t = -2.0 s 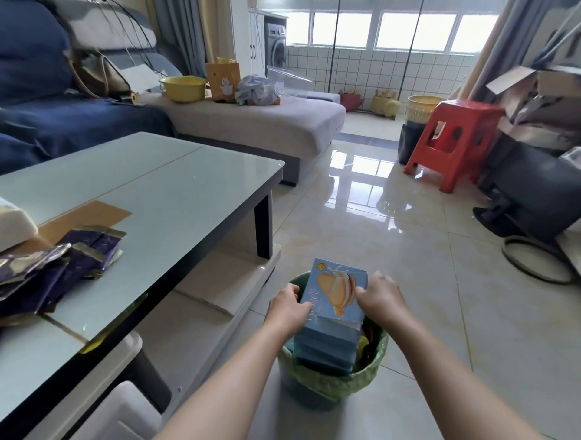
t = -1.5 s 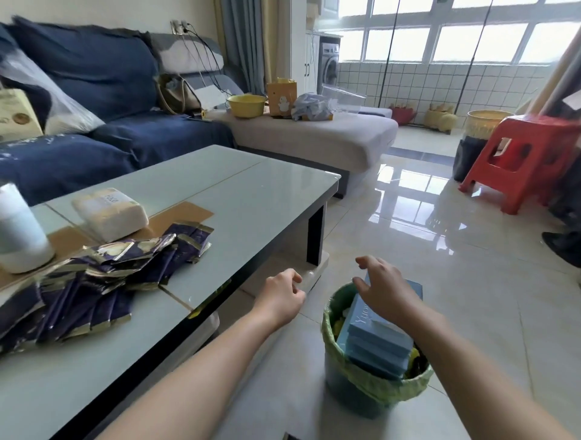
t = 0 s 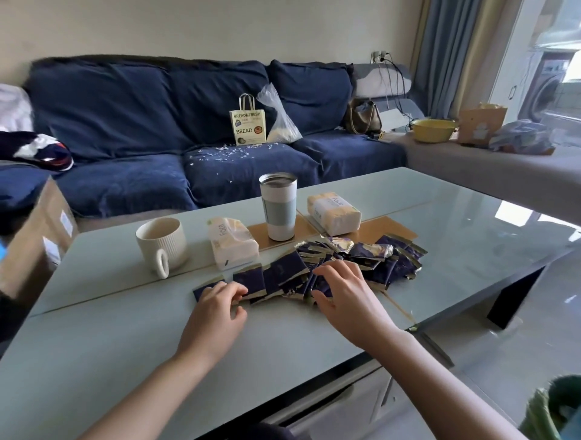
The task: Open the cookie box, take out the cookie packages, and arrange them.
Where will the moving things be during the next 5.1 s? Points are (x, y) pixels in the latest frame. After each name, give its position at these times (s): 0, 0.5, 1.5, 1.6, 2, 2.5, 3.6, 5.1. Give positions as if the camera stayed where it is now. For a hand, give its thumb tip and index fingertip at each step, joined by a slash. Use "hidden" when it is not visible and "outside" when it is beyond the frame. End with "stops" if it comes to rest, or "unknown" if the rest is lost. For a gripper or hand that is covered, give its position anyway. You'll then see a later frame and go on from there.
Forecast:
purple cookie packet: (207, 290) (210, 291) (156, 307) (158, 304) stops
purple cookie packet: (250, 281) (250, 281) (195, 286) (195, 285) (193, 280) stops
purple cookie packet: (286, 270) (282, 268) (236, 278) stops
purple packet with cookie picture: hidden hidden hidden hidden (284, 294) (273, 314) (228, 340) (140, 340)
purple packet with cookie picture: hidden hidden hidden hidden hidden hidden (264, 318) (226, 311)
purple cookie packet: hidden hidden hidden hidden hidden hidden (296, 292) (277, 304)
purple cookie packet: hidden hidden hidden hidden hidden hidden (325, 297) (301, 300)
left hand: (239, 310)/(249, 293) (258, 302)/(257, 269) (219, 302)/(210, 286) (219, 301)/(211, 280) (245, 306)/(248, 282) (279, 313)/(278, 282) (251, 359)/(249, 328) (203, 344)/(222, 309)
right hand: (313, 291)/(314, 269) (282, 297)/(289, 254) (268, 297)/(254, 277) (268, 294)/(263, 279) (282, 294)/(296, 279) (279, 301)/(288, 284) (267, 342)/(266, 319) (272, 325)/(279, 320)

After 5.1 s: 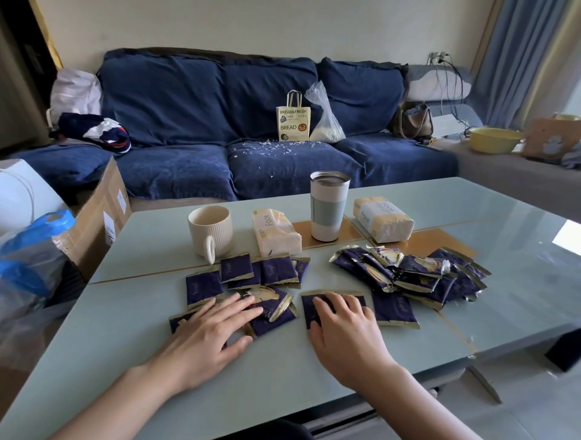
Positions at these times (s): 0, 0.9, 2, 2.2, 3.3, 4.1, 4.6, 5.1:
purple cookie packet: (322, 307) (295, 299) hidden hidden (288, 297) stops
purple cookie packet: (350, 307) (322, 310) (331, 315) stops
pile of purple cookie packets: (413, 273) (413, 273) (409, 268) (411, 268) (384, 271) (394, 266) (407, 271) (410, 276)
left hand: (249, 337)/(266, 303) (262, 326)/(263, 292) (351, 273)/(389, 254) (351, 268)/(387, 252) (364, 290)/(355, 247) (365, 267)/(357, 240) (378, 271)/(384, 254) (389, 291)/(361, 258)
right hand: (316, 328)/(322, 324) (304, 319)/(300, 291) (411, 290)/(402, 265) (421, 285)/(399, 260) (401, 279)/(379, 250) (417, 263)/(428, 247) (426, 276)/(445, 275) (430, 303)/(432, 292)

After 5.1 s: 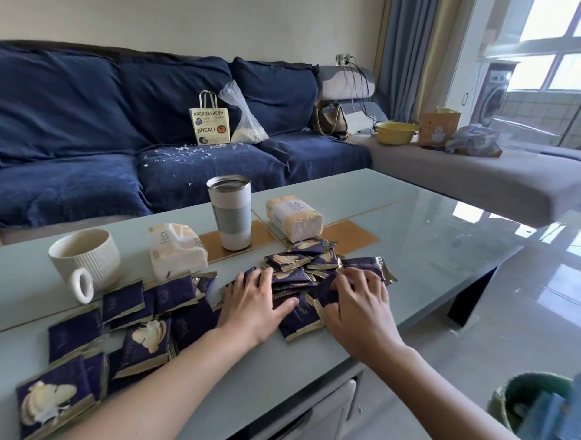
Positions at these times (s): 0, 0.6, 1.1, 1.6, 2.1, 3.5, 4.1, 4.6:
purple cookie packet: (300, 318) (300, 318) (283, 329) (287, 327) (290, 329) (307, 318) (303, 316) (303, 316)
left hand: (295, 295)/(269, 264) (290, 282)/(282, 245) (288, 317)/(285, 286) (289, 318)/(288, 285) (305, 332)/(298, 286) (310, 307)/(303, 275) (283, 273)/(269, 251) (302, 291)/(295, 265)
right hand: (331, 300)/(336, 287) (308, 303)/(316, 290) (326, 314)/(328, 281) (303, 315)/(328, 305) (307, 298)/(326, 289) (337, 275)/(341, 261) (318, 298)/(316, 273) (308, 268)/(312, 246)

